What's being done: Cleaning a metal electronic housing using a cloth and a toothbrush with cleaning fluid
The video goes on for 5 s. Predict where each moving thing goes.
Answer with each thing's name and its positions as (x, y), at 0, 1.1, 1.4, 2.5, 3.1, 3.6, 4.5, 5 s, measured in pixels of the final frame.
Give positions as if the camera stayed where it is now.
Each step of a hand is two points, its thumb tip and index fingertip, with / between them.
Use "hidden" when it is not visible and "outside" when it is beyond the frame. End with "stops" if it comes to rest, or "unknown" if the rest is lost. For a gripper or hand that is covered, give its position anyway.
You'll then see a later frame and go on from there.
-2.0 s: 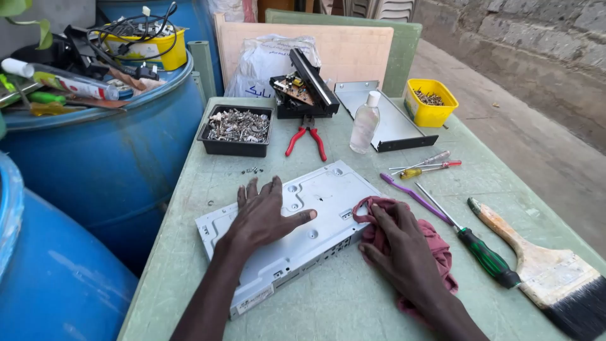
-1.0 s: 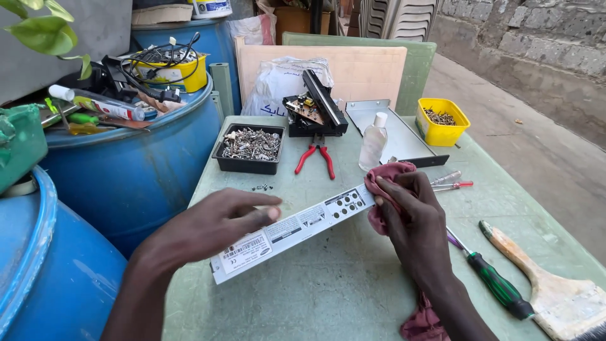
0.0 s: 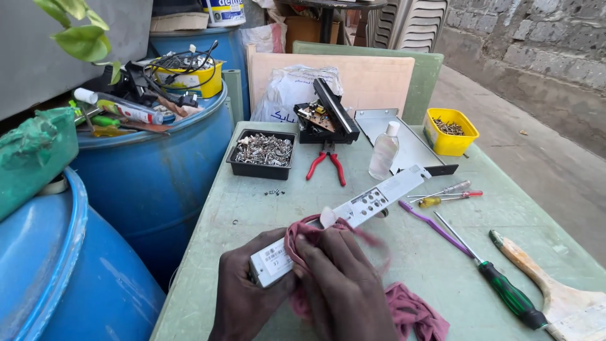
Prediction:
silver metal housing: (347, 216) (330, 222) (338, 211) (344, 195) (336, 205) (335, 205) (337, 212) (338, 215)
pink cloth: (393, 298) (359, 285) (391, 308) (322, 306) (402, 258) (411, 246) (412, 252) (411, 256)
left hand: (302, 269)/(302, 230) (312, 261)/(301, 228) (291, 247)/(301, 227) (277, 226)/(287, 214) (283, 227)/(291, 218) (286, 228)/(289, 211) (294, 235)/(296, 213) (295, 241)/(295, 216)
right hand: (301, 268)/(292, 234) (343, 229)/(329, 222) (295, 245)/(284, 247) (302, 240)/(294, 239) (418, 166)/(410, 165) (413, 174)/(406, 182) (410, 176)/(405, 179) (428, 182)/(421, 181)

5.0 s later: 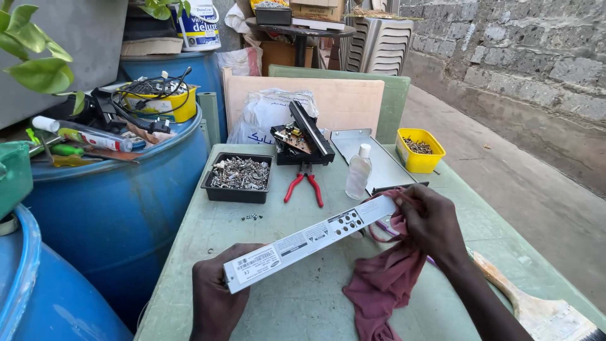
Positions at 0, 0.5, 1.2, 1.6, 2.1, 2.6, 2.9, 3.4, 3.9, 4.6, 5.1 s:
silver metal housing: (314, 238) (300, 249) (318, 242) (316, 246) (318, 244) (327, 245) (317, 251) (322, 296) (312, 277) (295, 288) (293, 283)
pink cloth: (386, 275) (320, 296) (409, 266) (405, 293) (370, 290) (358, 310) (378, 301) outside outside outside outside
left hand: (271, 267)/(271, 242) (272, 270)/(273, 250) (271, 275)/(271, 250) (273, 274)/(271, 249) (273, 275)/(271, 250) (273, 270)/(274, 257) (279, 278)/(275, 254) outside/(292, 311) (226, 294)/(235, 250) (378, 328)/(374, 264) (373, 325)/(374, 266)
right hand: (399, 201)/(392, 201) (312, 251)/(304, 252) (455, 191)/(451, 189) (387, 209)/(371, 210) (355, 227)/(348, 232) (257, 272)/(269, 282) (382, 213)/(371, 210) outside (505, 324)/(495, 301) (415, 302)/(404, 289) (385, 285)/(388, 299)

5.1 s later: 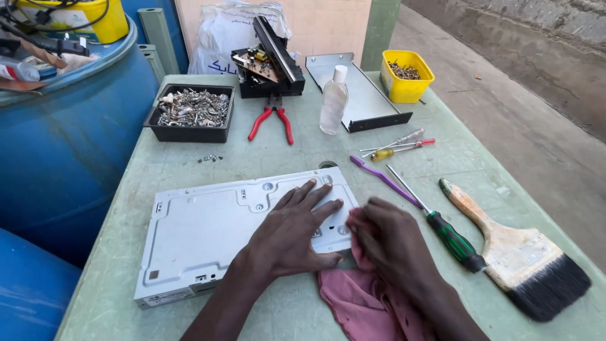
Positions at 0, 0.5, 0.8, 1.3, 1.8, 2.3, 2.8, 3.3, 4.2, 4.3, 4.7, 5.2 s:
pink cloth: (365, 298) (382, 313) (387, 290) (373, 280) (395, 249) (227, 287) (217, 300) (240, 250) (222, 284) (219, 286) (193, 304) (275, 263)
left hand: (338, 261)/(342, 202) (339, 255)/(341, 202) (340, 258)/(340, 196) (339, 258)/(338, 197) (323, 261)/(315, 190) (173, 304)/(145, 236) (178, 305)/(106, 223) (128, 294)/(114, 227) (118, 302)/(135, 278) (131, 302)/(137, 279) (106, 297)/(128, 283) (135, 313)/(147, 285)
right hand: (351, 222)/(354, 236) (364, 247)/(361, 247) (378, 219)/(371, 200) (367, 228)/(366, 237) (386, 221)/(378, 210) (213, 276)/(201, 278) (200, 270)/(203, 284) (243, 215)/(232, 201) (261, 226)/(276, 239) (254, 237)/(264, 252) (209, 262)/(193, 239) (244, 210)/(243, 216)

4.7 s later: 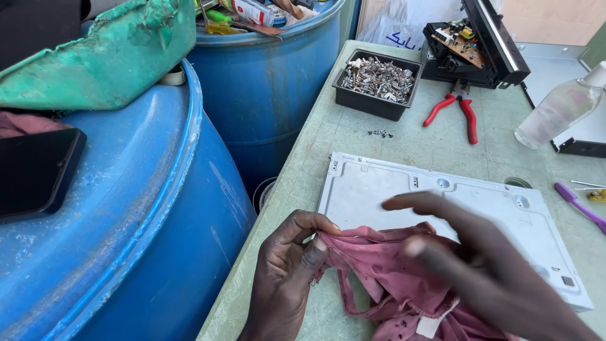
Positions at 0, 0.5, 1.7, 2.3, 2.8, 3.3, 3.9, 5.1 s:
pink cloth: (398, 279) (469, 274) (417, 243) (421, 239) (405, 242) (402, 239) (398, 242) (487, 283)
left hand: (325, 236)/(336, 231) (329, 257)/(344, 238) (346, 253)/(330, 208) (344, 255)/(327, 208) (342, 251)/(326, 207) (342, 250)/(327, 208) (342, 249)/(328, 210) (331, 248)/(320, 205)
right hand: (404, 242)/(381, 211) (449, 204)/(438, 208) (376, 172)/(362, 176) (397, 165)/(388, 168) (354, 158)/(348, 163) (331, 162)/(338, 172) (333, 164)/(338, 175) (455, 189)/(446, 190)

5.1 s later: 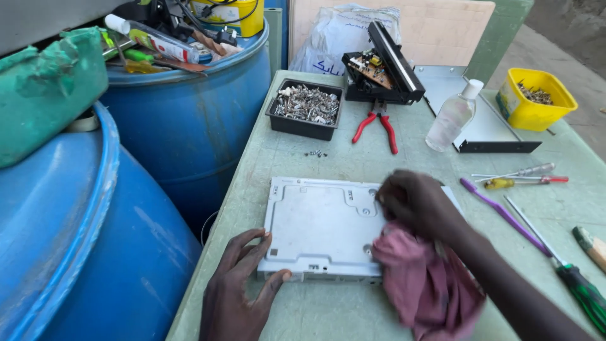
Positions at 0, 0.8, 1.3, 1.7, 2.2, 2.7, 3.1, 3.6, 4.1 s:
silver metal housing: (360, 229) (360, 229) (360, 229) (360, 229) (390, 249) (406, 269) (392, 275) (368, 252) (360, 245)
pink cloth: (426, 279) (474, 295) (494, 286) outside (541, 333) (566, 328) outside (583, 278) (523, 266)
left hand: (285, 274)/(269, 233) (458, 285)/(437, 211) (463, 294)/(439, 217) (460, 207)/(433, 177) (512, 204)/(483, 191) (560, 237)/(525, 215) (527, 265)/(506, 224) (445, 218)/(445, 218) (332, 278)/(290, 207)
right hand: (387, 198)/(381, 201) (468, 220)/(464, 218) (459, 197)/(454, 198) (506, 271)/(491, 272) (526, 261)/(513, 258) (571, 241)/(558, 256) (588, 291)/(571, 279) (569, 168)/(562, 158) (515, 170)/(507, 167)

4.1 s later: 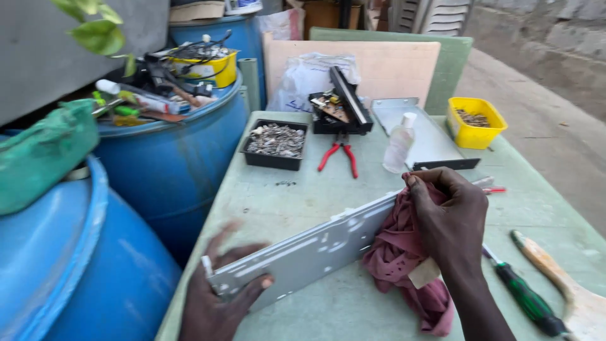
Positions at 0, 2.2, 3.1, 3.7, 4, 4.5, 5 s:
silver metal housing: (308, 254) hidden (590, 211) (454, 106) (431, 116) (420, 124) (418, 129)
pink cloth: (405, 251) (449, 264) (449, 264) hidden hidden hidden hidden
left hand: (272, 279)/(240, 224) (428, 271)/(439, 270) (391, 190)/(368, 162) (403, 158)/(382, 140) (400, 161)/(375, 141) (402, 161)/(377, 141) (401, 166)/(372, 144)

